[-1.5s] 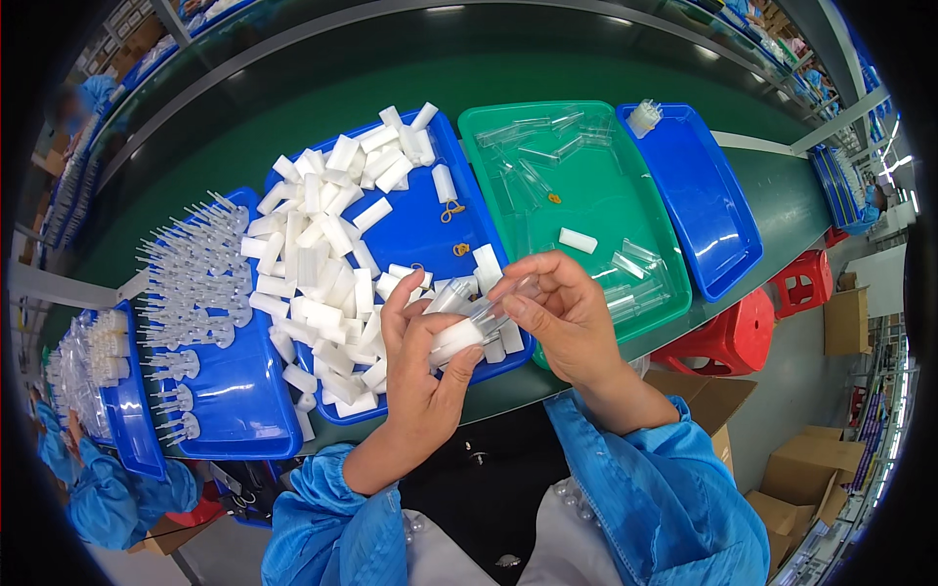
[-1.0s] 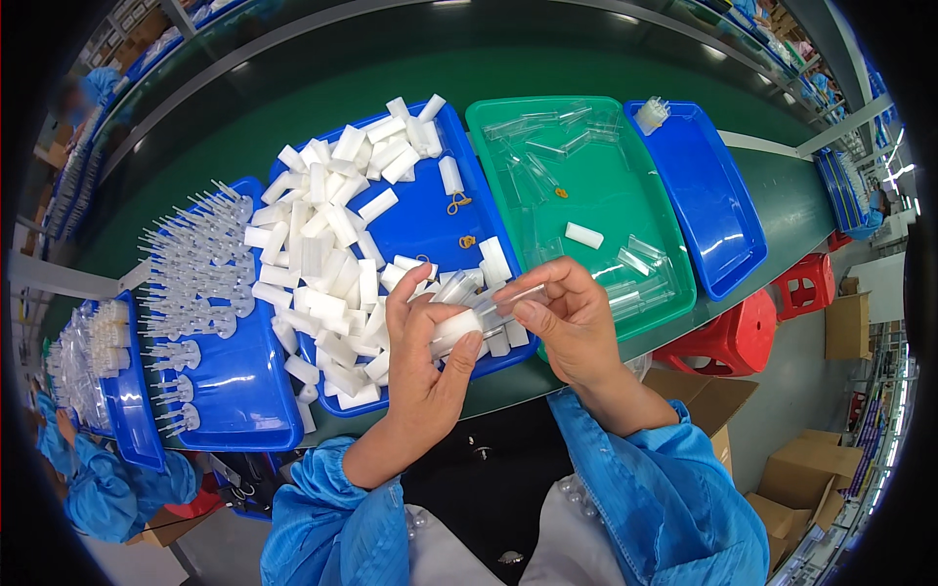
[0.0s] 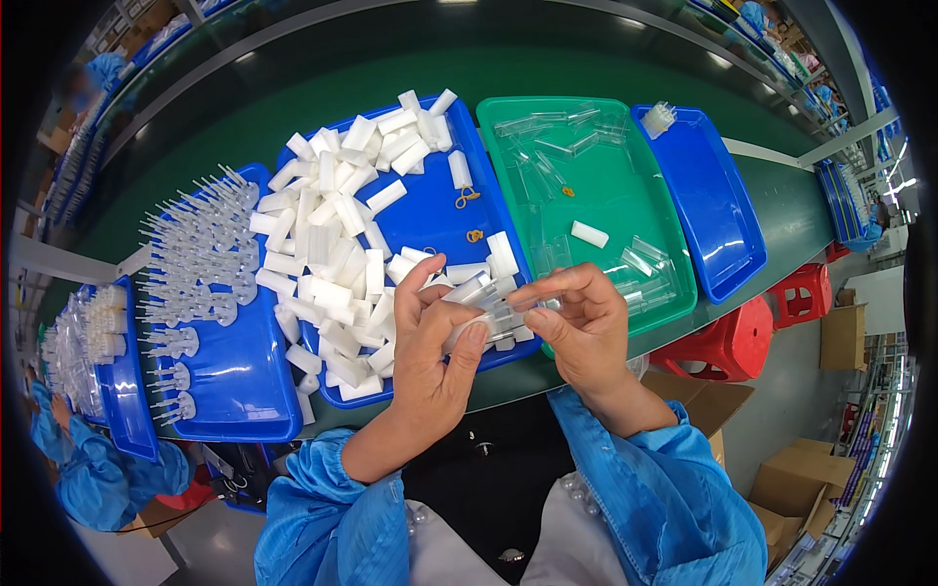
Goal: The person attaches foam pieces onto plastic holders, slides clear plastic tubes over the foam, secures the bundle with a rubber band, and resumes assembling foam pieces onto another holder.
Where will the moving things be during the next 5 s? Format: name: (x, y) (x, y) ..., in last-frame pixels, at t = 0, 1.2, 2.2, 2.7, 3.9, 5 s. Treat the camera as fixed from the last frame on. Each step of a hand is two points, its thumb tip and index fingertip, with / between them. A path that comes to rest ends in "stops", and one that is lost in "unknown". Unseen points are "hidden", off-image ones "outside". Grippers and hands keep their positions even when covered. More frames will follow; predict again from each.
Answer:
plastic holder with foam and tubes: (469, 311) (474, 323) (497, 338) (505, 342) (502, 341) (489, 362)
clear plastic tube: (516, 314) (489, 339) (503, 354) (509, 358) hidden hidden
left hand: (483, 329)/(480, 320) (480, 364)/(471, 296) (507, 367)/(503, 339) (511, 369)/(511, 347) (506, 364)/(500, 351) (471, 333)/(508, 313)
right hand: (525, 320)/(537, 287) (516, 334)/(521, 311) (536, 362)/(529, 342) (536, 363)/(536, 353) (529, 366)/(536, 301) (481, 407)/(459, 310)

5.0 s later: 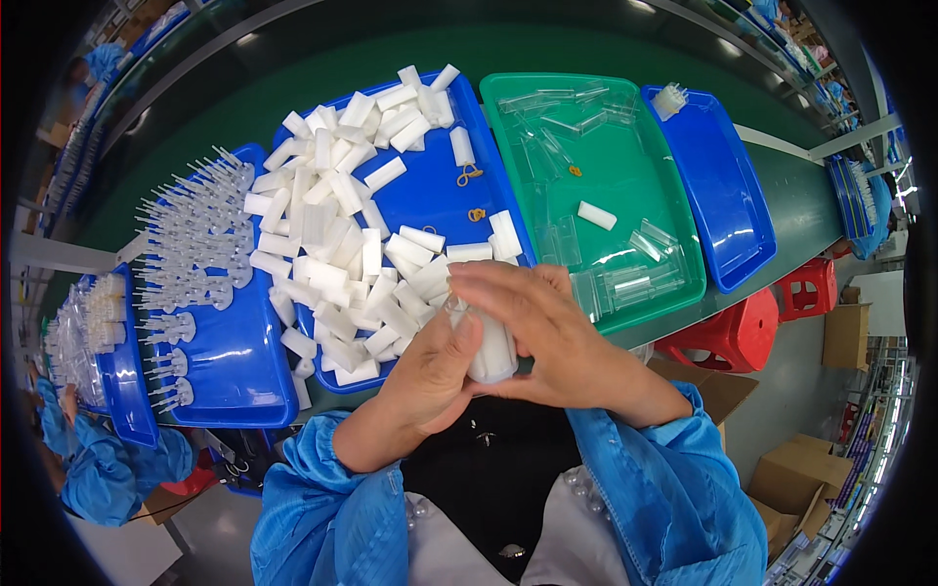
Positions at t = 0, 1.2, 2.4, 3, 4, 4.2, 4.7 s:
plastic holder with foam and tubes: (488, 347) (453, 359) (383, 361) (364, 367) (427, 311) (447, 337) (485, 325)
yellow rubber band: (469, 174) (469, 174) (447, 343) (479, 370) (487, 360) (544, 316) (517, 313)
left hand: (468, 316)/(508, 296) (497, 383)/(490, 350) (434, 342)/(403, 324) (395, 381)/(373, 337) (468, 334)/(371, 223) (483, 338)/(361, 237) (514, 360)/(438, 237)
right hand: (480, 394)/(456, 292) (539, 277)/(527, 185) (459, 340)/(465, 332) (553, 347)/(527, 359) (584, 428)/(548, 421) (541, 320)/(497, 267) (475, 363)/(469, 299)

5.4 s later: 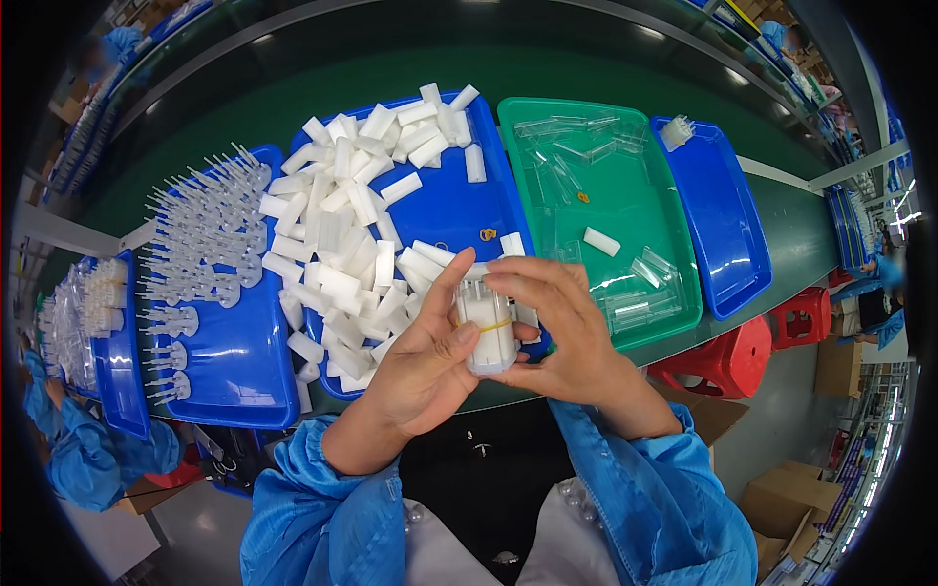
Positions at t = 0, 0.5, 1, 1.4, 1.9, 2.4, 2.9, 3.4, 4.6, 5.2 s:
plastic holder with foam and tubes: (487, 325) (490, 318) (517, 322) (511, 319) (515, 326) (507, 322) (526, 320) (529, 325) (521, 316) (542, 322)
yellow rubber band: (491, 325) (490, 318) (517, 317) (511, 315) (515, 326) (507, 323) (526, 323) (531, 326) (525, 316) (547, 320)
left hand: (470, 317)/(474, 252) (484, 330)/(464, 250) (484, 324)/(485, 261) (488, 329)/(464, 257) (492, 332)/(483, 264) (496, 334)/(472, 263) (502, 337)/(487, 266) (498, 330)/(510, 279) (504, 336)/(498, 272) (521, 331)/(522, 279)
right hand: (491, 366)/(491, 282) (489, 364)/(499, 271) (508, 372)/(518, 270) (503, 370)/(511, 272) (499, 366)/(513, 286) (500, 363)/(508, 277) (502, 370)/(528, 266) (510, 373)/(526, 278) (511, 373)/(542, 259) (530, 370)/(551, 275)

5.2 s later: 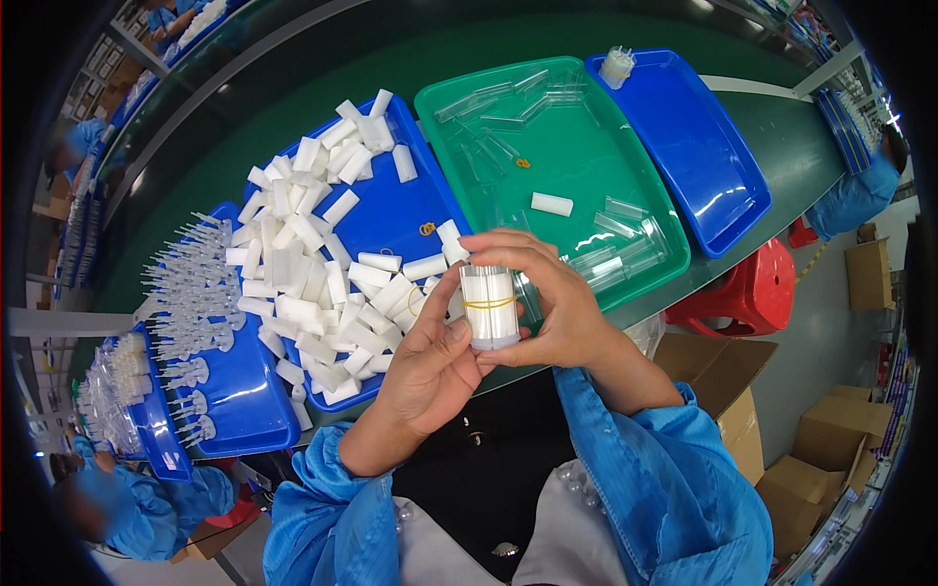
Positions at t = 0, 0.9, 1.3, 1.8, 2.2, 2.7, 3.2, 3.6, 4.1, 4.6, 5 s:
plastic holder with foam and tubes: (491, 306) (505, 301) (505, 305) (504, 305) (505, 298) (618, 180) (647, 63) (621, 61) stops
yellow rubber band: (491, 303) (505, 300) (505, 304) (508, 302) (509, 297) (611, 198) hidden hidden hidden hidden hidden
pronged plastic holder: hidden hidden hidden hidden hidden hidden hidden hidden (207, 344) (202, 354) (229, 381)
left hand: (463, 321)/(468, 266) (472, 316)/(459, 258) (481, 327)/(455, 256) (492, 351)/(369, 257) (488, 347)/(357, 272) (483, 349)/(396, 267) (484, 340)/(461, 277) (471, 354)/(467, 308) (279, 378)/(269, 360) (230, 359)/(220, 353) (265, 377)/(248, 364)
right hand: (483, 358)/(474, 259) (491, 346)/(487, 261) (494, 354)/(490, 266) (521, 330)/(508, 257) (531, 330)/(521, 255) (628, 216)/(638, 165) (642, 64)/(664, 60) (645, 46)/(643, 65) (634, 162)/(627, 111) (432, 247)/(419, 234) (417, 248)/(397, 234)

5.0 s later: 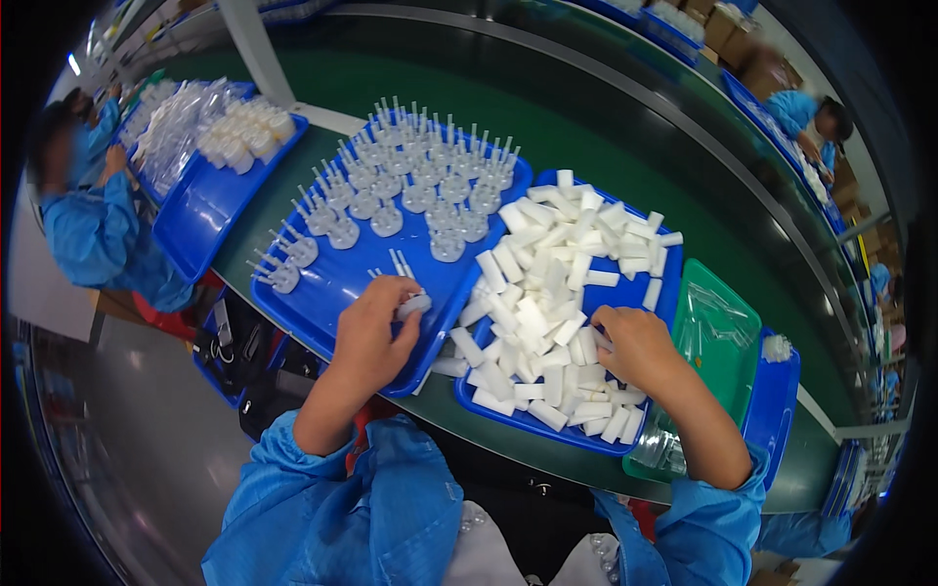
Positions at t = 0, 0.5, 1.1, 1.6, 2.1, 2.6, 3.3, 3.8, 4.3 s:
pronged plastic holder: (407, 293) (450, 324) (587, 399) (610, 425) (608, 417) (609, 415) (609, 407) (607, 405) (592, 409)
pair of white foam pieces: (601, 337) (644, 335) (654, 376) (637, 382) (633, 390) (635, 393) (614, 402) (613, 405) (592, 409)
left hand: (413, 313)/(414, 289) (459, 355)/(463, 335) (548, 426)/(566, 409) (562, 444)/(580, 430) (561, 434)/(574, 420) (564, 433)/(577, 415) (570, 428)/(580, 405) (570, 418)/(579, 394) (552, 429)/(560, 407)
right hand: (605, 347)/(603, 326) (638, 349)/(637, 321) (628, 382)/(647, 362) (635, 387)/(645, 354) (636, 390)/(641, 357) (647, 392)/(645, 363) (630, 399)/(633, 381) (627, 413)/(632, 387) (629, 390)/(630, 364)

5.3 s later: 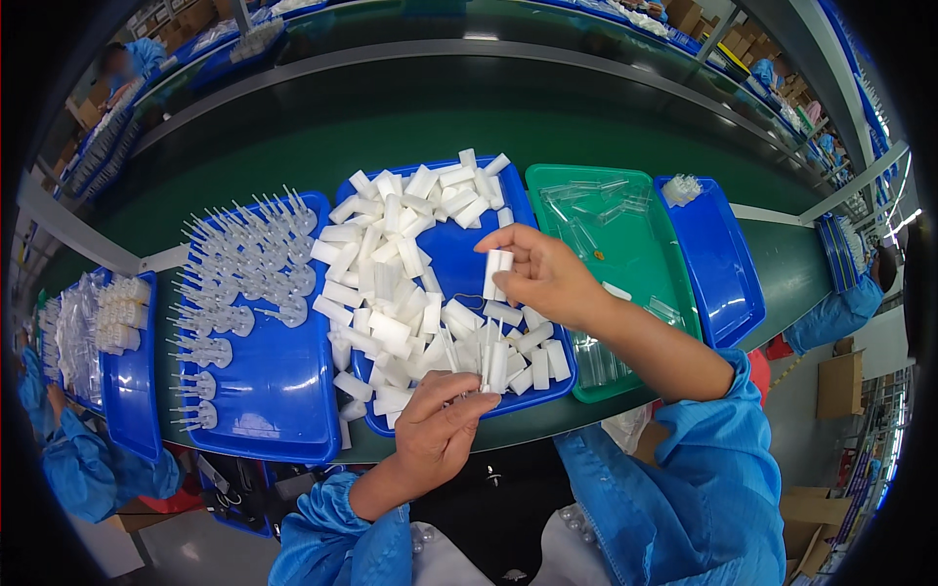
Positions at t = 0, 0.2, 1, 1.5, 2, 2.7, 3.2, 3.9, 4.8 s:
pair of white foam pieces: (497, 366) (510, 370) (510, 372) hidden hidden (489, 367) (476, 358) (504, 363) hidden
pair of white foam pieces: (498, 274) (523, 292) (518, 319) (505, 352) (489, 384) (475, 365) (470, 355) (482, 358) hidden
pair of white foam pieces: hidden hidden hidden hidden hidden (411, 250) (413, 256) (504, 287) (506, 350)
left hand: (476, 412)/(494, 398) (480, 416)/(509, 402) (481, 411)/(512, 397) (481, 406)/(502, 392) (480, 408)/(474, 385) (473, 411)/(465, 387) (470, 403)/(468, 382) (480, 408)/(508, 394) (485, 412)/(513, 397)
right hand: (500, 285)/(481, 259) (522, 299)/(486, 260) (523, 318)/(496, 285) (515, 335)/(491, 321) (505, 374)/(479, 358) (418, 260)/(414, 236) (423, 270)/(409, 253) (505, 281)/(485, 258) (513, 342)/(501, 323)

